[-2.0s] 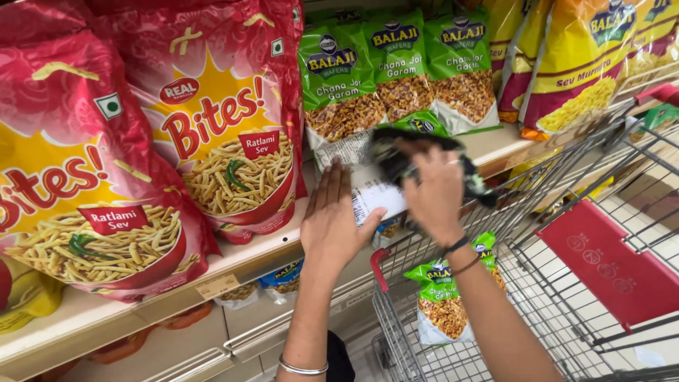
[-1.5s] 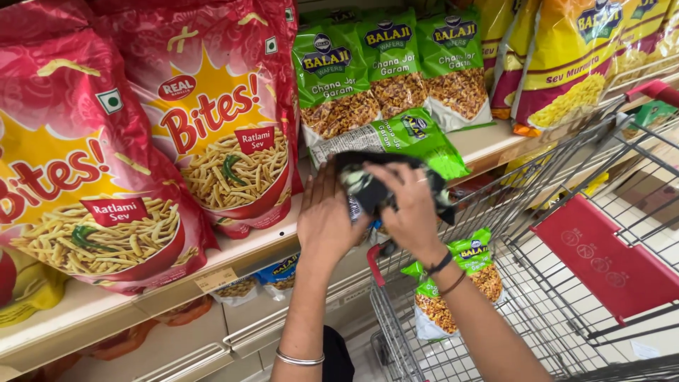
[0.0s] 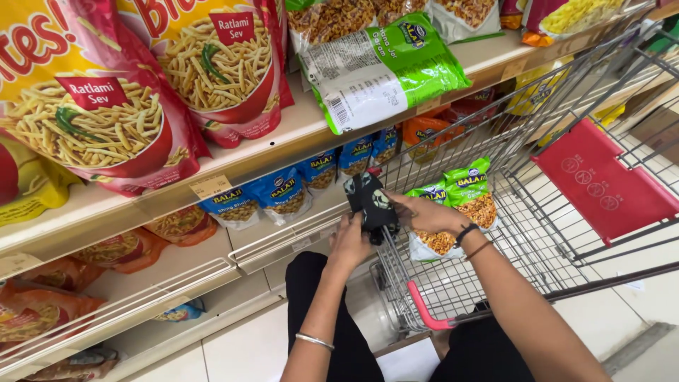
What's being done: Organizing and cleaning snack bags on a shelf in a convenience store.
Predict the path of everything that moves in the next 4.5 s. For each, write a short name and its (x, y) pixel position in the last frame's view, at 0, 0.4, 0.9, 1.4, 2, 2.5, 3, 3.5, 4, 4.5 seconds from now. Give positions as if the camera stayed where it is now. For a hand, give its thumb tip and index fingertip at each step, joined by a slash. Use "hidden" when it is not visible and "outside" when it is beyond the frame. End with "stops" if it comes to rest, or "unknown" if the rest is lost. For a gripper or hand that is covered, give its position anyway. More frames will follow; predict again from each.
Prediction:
black patterned cloth: (372, 204) (375, 220) stops
green Balaji Chana Jor Garam bag: (382, 72) (385, 87) (402, 89) (363, 56) (356, 52) (360, 56) (355, 61) (373, 54) (376, 49) (384, 33)
left hand: (363, 235)/(360, 210) (402, 141)/(402, 109) (378, 97)/(379, 66) (374, 67)/(318, 45) (374, 87)/(339, 37) (370, 39)/outside (384, 87)/(354, 39) (354, 23)/(308, 11) outside outside
right hand: (408, 224)/(380, 190) (438, 119)/(425, 115) (432, 107)/(428, 93) (412, 49)/(411, 42) (377, 49)/(395, 33) (377, 30)/(381, 33) outside outside outside outside

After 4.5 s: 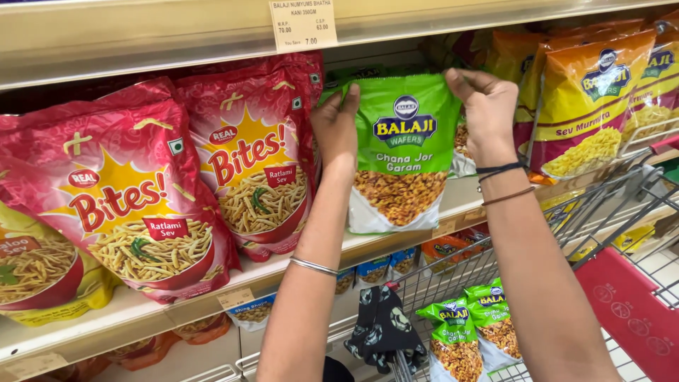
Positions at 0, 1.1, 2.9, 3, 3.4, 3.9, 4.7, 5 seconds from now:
green Balaji Chana Jor Garam bag: (401, 152) (379, 144) (355, 153) stops
green Balaji Chana Jor Garam bag: (454, 342) (454, 342) (454, 342) (459, 321) (445, 323) (468, 321) (491, 245) (424, 223)
left hand: (356, 89)/(363, 97) (340, 145)/(343, 147) (475, 280)/(469, 271) (464, 290)/(449, 281) (434, 305)/(408, 321) (439, 293)/(433, 315) (470, 239)/(420, 211) (422, 237)/(391, 195)
right hand: (449, 75)/(448, 73) (406, 153)/(408, 144) (485, 269)/(483, 274) (477, 314)/(477, 310) (441, 311)/(449, 308) (458, 309)/(455, 300) (489, 201)/(481, 193) (447, 184)/(433, 184)

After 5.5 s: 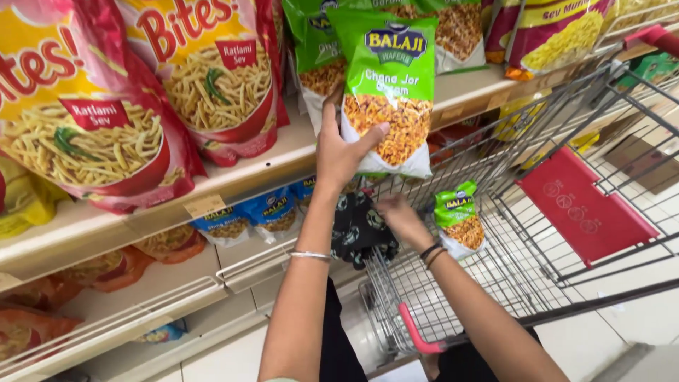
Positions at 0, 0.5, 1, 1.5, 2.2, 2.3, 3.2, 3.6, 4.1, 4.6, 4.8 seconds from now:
black patterned cloth: (361, 227) (379, 218) (410, 71) (393, 44) (399, 69) (406, 107) (408, 178) (476, 96) (376, 78) (349, 86) (377, 26)
green Balaji Chana Jor Garam bag: (387, 93) (388, 86) (380, 97) (373, 99) (377, 97) (375, 93) (455, 55) (428, 65) (359, 63) (361, 61) (343, 101)
left hand: (384, 126)/(345, 85) (384, 114)/(348, 79) (365, 114)/(346, 89) (364, 113)/(351, 93) (361, 111)/(343, 83) (360, 110)/(342, 80) (394, 80)/(377, 77) (439, 193)/(384, 88) (328, 106)/(323, 98) (306, 111)/(317, 106) (308, 108)/(316, 105)
right hand: (384, 205)/(386, 197) (396, 207)/(404, 187) (409, 135)/(422, 94) (375, 97)/(371, 68) (390, 108)/(389, 81) (399, 150)/(392, 122) (468, 104)/(471, 83) (463, 97)/(480, 94) (359, 124)/(364, 87) (341, 130)/(329, 86) (367, 62)/(370, 31)

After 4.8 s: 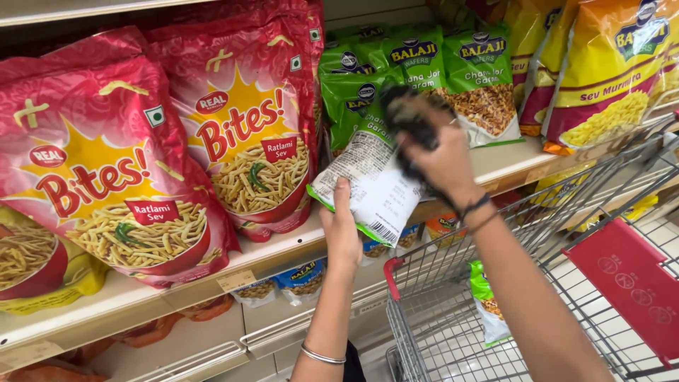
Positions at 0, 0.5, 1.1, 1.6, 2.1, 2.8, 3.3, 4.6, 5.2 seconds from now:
black patterned cloth: (412, 125) (387, 200) (414, 151) (437, 132) (451, 271) (372, 280) (385, 279) (380, 292) (380, 292)
green Balaji Chana Jor Garam bag: (373, 175) (394, 142) (379, 167) (378, 161) (372, 164) (371, 173) (368, 171) (526, 174) (489, 95)
left hand: (339, 183)/(347, 175) (349, 194)/(353, 187) (346, 183)/(354, 174) (347, 180)/(351, 172) (336, 187)/(334, 171) (332, 185)/(337, 172) (330, 184)/(333, 171) (510, 209)/(466, 149) (493, 126)/(444, 100)
right hand: (399, 144)/(403, 117) (368, 230)/(354, 202) (398, 175)/(398, 142) (430, 132)/(447, 102) (453, 249)/(454, 196) (418, 290)/(392, 259) (424, 254)/(415, 241) (557, 181)/(539, 149) (514, 129)/(532, 106)

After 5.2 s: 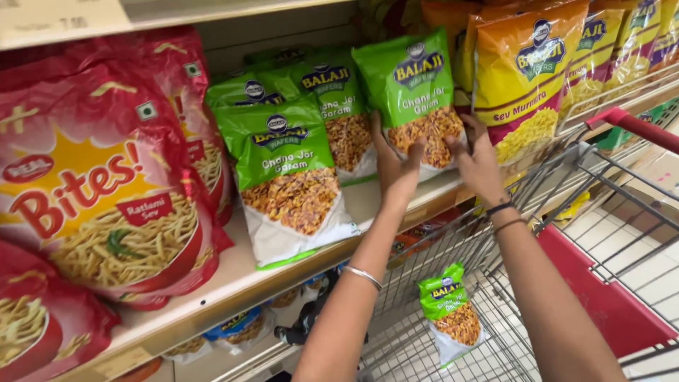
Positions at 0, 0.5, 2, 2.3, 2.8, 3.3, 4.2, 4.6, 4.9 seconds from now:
black patterned cloth: (311, 318) (311, 318) (311, 318) (311, 318) (311, 318) (311, 318) (339, 332) (394, 379) (408, 332)
green Balaji Chana Jor Garam bag: (416, 106) (420, 102) (414, 161) stops
green Balaji Chana Jor Garam bag: (451, 313) (451, 313) (433, 316) (440, 304) (441, 294) (402, 304) (409, 310) (409, 310) (396, 316)
left hand: (425, 138)/(375, 114) (434, 152)/(419, 109) (420, 301)/(413, 308) (424, 284)/(422, 288) (426, 270)/(420, 265) (385, 272)/(387, 268) (345, 310)/(331, 295) (384, 294)/(389, 286) (380, 301)/(372, 293)
right hand: (449, 139)/(464, 114) (433, 172)/(447, 129) (432, 278)/(445, 277) (441, 276)/(445, 276) (449, 271)/(455, 255) (415, 279)/(427, 274) (358, 337)/(353, 277) (407, 338)/(394, 280) (432, 313)/(415, 290)

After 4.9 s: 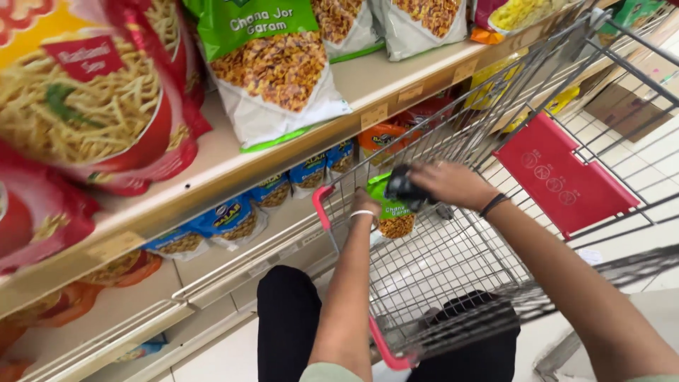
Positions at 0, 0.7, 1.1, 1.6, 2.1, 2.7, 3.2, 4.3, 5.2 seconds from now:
black patterned cloth: (408, 187) (391, 203) (395, 176) (428, 190) (428, 183) (410, 181) (383, 198) (384, 215) (392, 191)
green Balaji Chana Jor Garam bag: (393, 208) (393, 181) (391, 172) (388, 173) (393, 176) (381, 199) (366, 213) (367, 219) (362, 231)
left hand: (378, 194)/(370, 189) (368, 170)/(365, 172) (365, 163)/(363, 170) (368, 169)/(369, 168) (387, 167)/(386, 163) (378, 177)/(365, 173) (349, 183)/(346, 181) (357, 191)/(347, 182) (370, 159)/(374, 160)
right hand: (428, 188)/(413, 167) (397, 231)/(381, 236) (395, 201)/(376, 206) (434, 197)/(418, 193) (436, 180)/(420, 166) (413, 171)/(412, 162) (388, 207)/(394, 188) (382, 222)/(383, 198) (397, 196)/(399, 152)

